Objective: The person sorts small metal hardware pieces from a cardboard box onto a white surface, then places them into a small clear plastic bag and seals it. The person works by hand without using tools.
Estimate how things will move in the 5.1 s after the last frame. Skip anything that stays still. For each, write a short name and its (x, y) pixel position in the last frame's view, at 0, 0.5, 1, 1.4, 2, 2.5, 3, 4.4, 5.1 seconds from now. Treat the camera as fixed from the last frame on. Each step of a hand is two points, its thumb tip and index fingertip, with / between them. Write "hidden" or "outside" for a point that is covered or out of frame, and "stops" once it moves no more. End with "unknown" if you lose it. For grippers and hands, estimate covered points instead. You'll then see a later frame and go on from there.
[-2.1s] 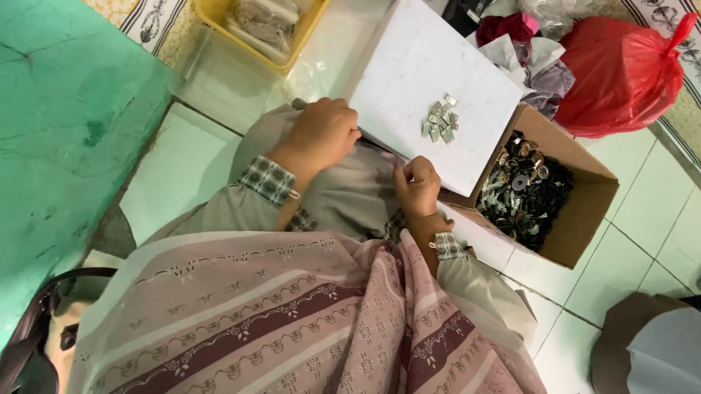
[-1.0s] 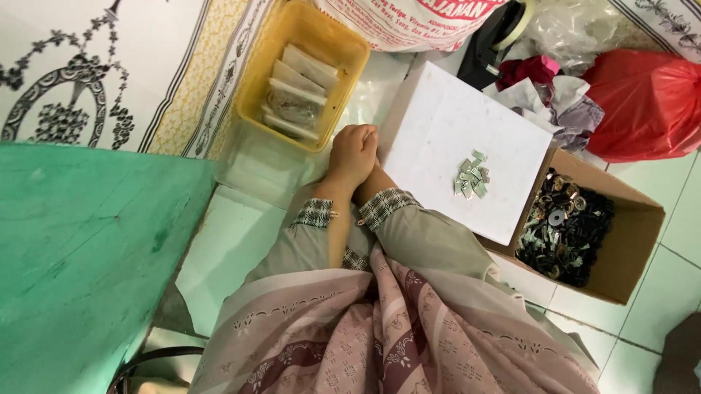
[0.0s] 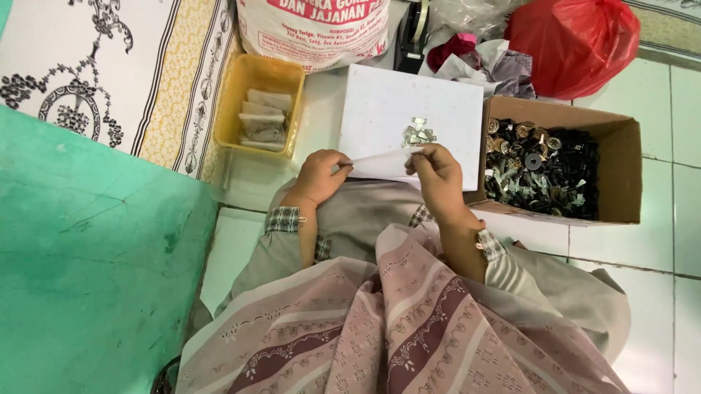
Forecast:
small clear plastic bag: (379, 164) (449, 193) (480, 215) (466, 219) (421, 236) (449, 228) (454, 235) (438, 239) (433, 231)
left hand: (350, 166)/(351, 161) (384, 203)/(381, 202) (421, 210)/(418, 185) (415, 210)/(410, 192) (470, 275)/(462, 250) (443, 249)/(442, 251) (444, 253)/(447, 255) (421, 241)/(419, 237) (418, 249)/(431, 241)
right hand: (416, 159)/(413, 153) (507, 189)/(507, 189) (549, 204)/(541, 204) (522, 205)/(524, 212) (448, 249)/(459, 251) (464, 251)/(452, 261) (444, 255)/(445, 249) (432, 270)/(437, 237) (444, 256)/(447, 246)

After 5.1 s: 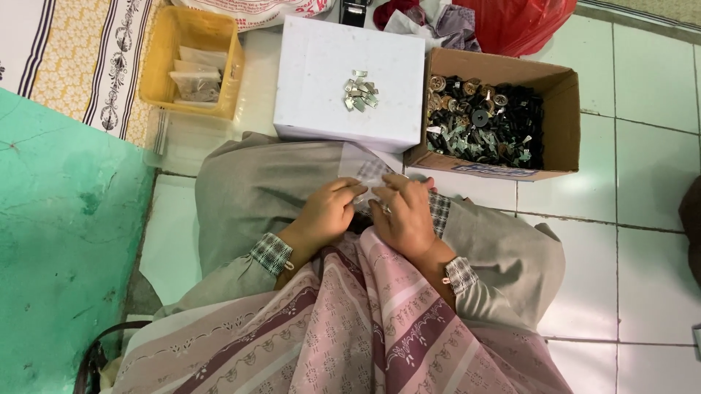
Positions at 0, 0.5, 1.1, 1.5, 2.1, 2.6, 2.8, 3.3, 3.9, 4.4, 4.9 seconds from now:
small clear plastic bag: (364, 177) (349, 157) (358, 141) (357, 142) (349, 138) (328, 119) (324, 118) (337, 146) (340, 144) (339, 147) (348, 135)
left hand: (352, 199)/(365, 189) (348, 158)/(362, 148) (339, 134)/(350, 126) (340, 137)/(351, 131) (341, 134)/(352, 128) (304, 119)/(322, 110) (298, 118)/(317, 107) (314, 150)/(335, 141) (318, 142)/(335, 131) (331, 142)/(343, 134) (320, 139)/(338, 119)
right hand: (375, 201)/(375, 189) (353, 177)/(360, 157) (370, 115)/(371, 108) (365, 117)/(367, 112) (351, 136)/(346, 132) (385, 103)/(387, 100) (379, 104)/(385, 94) (379, 101)/(382, 99) (384, 104)/(385, 98) (337, 140)/(335, 129) (392, 119)/(387, 114)

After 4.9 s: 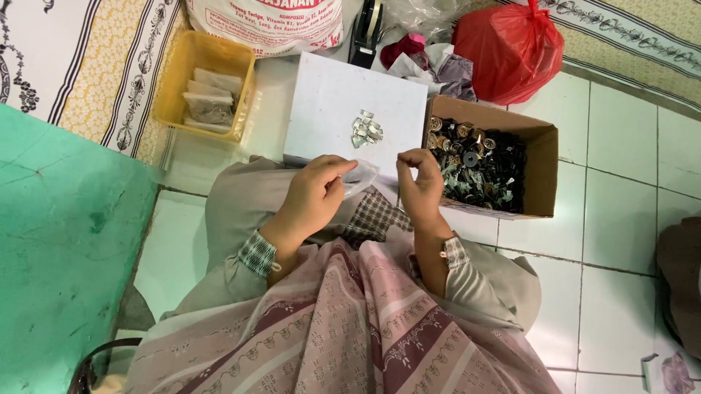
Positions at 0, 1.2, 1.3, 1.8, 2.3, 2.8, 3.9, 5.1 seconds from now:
small clear plastic bag: (364, 178) (327, 171) (327, 172) (331, 173) (337, 175) (351, 185) (346, 188) (339, 193)
left hand: (337, 179)/(356, 162) (305, 172)/(320, 155) (305, 173)/(320, 156) (312, 175)/(327, 160) (318, 178)/(334, 163) (344, 185)/(358, 172) (327, 194)/(344, 178) (321, 197)/(338, 181)
right hand: (402, 161)/(399, 157) (380, 144)/(381, 144) (383, 141)/(383, 141) (376, 141)/(380, 135) (380, 135)/(380, 135) (358, 183)/(359, 187) (367, 137)/(368, 132) (359, 152)/(360, 151)

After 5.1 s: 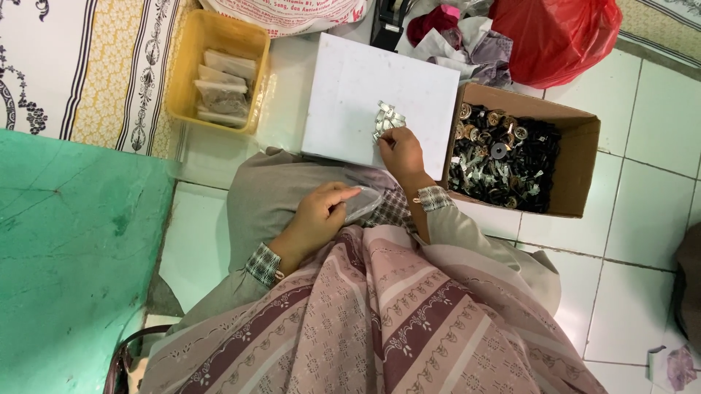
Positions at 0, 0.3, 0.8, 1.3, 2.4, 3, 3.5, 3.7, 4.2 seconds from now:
small clear plastic bag: (363, 201) (366, 204) (363, 200) (366, 189) (382, 186) (380, 190) (374, 190) (377, 185) (393, 184)
small silver metal piece: (377, 136) (376, 132) (376, 134) (376, 164) hidden hidden hidden hidden hidden
small silver metal piece: hidden hidden hidden hidden (402, 136) (395, 117) (398, 114) (390, 134) hidden
left hand: (343, 205)/(361, 189) (346, 209)/(364, 193) (342, 207)/(360, 192) (347, 200)/(364, 184) (359, 183)/(377, 169) (353, 199)/(372, 180) (353, 195)/(369, 178) (356, 187)/(370, 171) (372, 187)/(391, 170)
right hand: (380, 142)/(382, 141) (378, 138)/(379, 135) (378, 141)/(381, 134) (381, 173)/(377, 168) (416, 135)/(417, 131) (397, 120)/(401, 112) (401, 122)/(403, 118) (397, 138)/(394, 132) (402, 158)/(403, 151)

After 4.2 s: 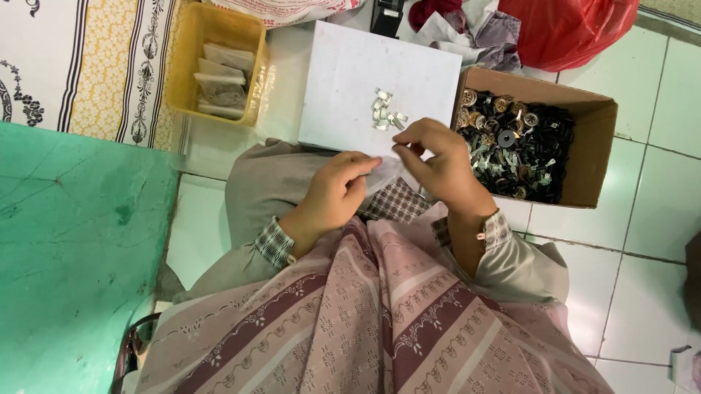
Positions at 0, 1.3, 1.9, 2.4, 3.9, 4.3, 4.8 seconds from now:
small clear plastic bag: (383, 175) (372, 180) (366, 190) (366, 182) (362, 185) (368, 186) (360, 183)
left hand: (362, 178)/(380, 160) (349, 180)/(367, 164) (359, 181)/(374, 168) (346, 184)/(364, 168) (350, 180)/(363, 165) (350, 183)/(366, 170) (341, 186)/(356, 170)
right hand: (392, 148)/(392, 141) (411, 127)/(410, 120) (374, 176)/(369, 175) (396, 127)/(395, 118) (369, 183)/(369, 175) (372, 196)/(373, 182) (387, 121)/(396, 113)

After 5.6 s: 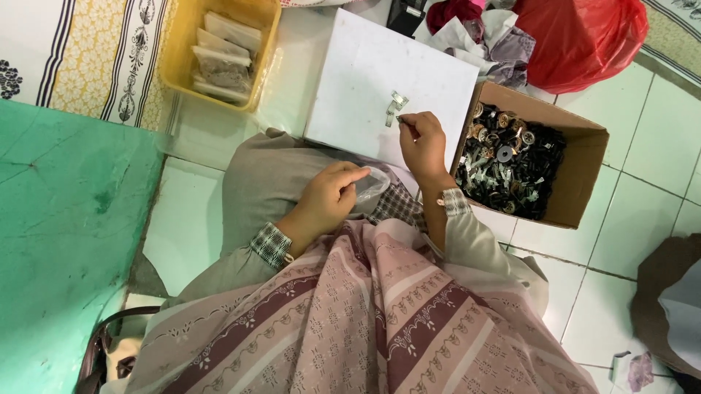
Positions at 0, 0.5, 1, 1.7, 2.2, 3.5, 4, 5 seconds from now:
small clear plastic bag: (372, 186) (377, 193) (391, 195) (382, 187) (387, 179) (396, 186) (383, 183) (374, 183)
left hand: (351, 185)/(369, 169) (368, 186)/(382, 173) (368, 188)/(390, 174) (361, 187)/(380, 173) (367, 181)/(385, 168) (372, 187)/(393, 173) (362, 185)/(381, 171) (351, 183)/(369, 169)
right hand: (405, 125)/(402, 119) (391, 186)/(386, 186) (433, 136)/(432, 130) (405, 112)/(401, 96) (405, 110)/(404, 104) (422, 140)/(419, 135) (387, 133)/(385, 115) (398, 131)/(396, 123)

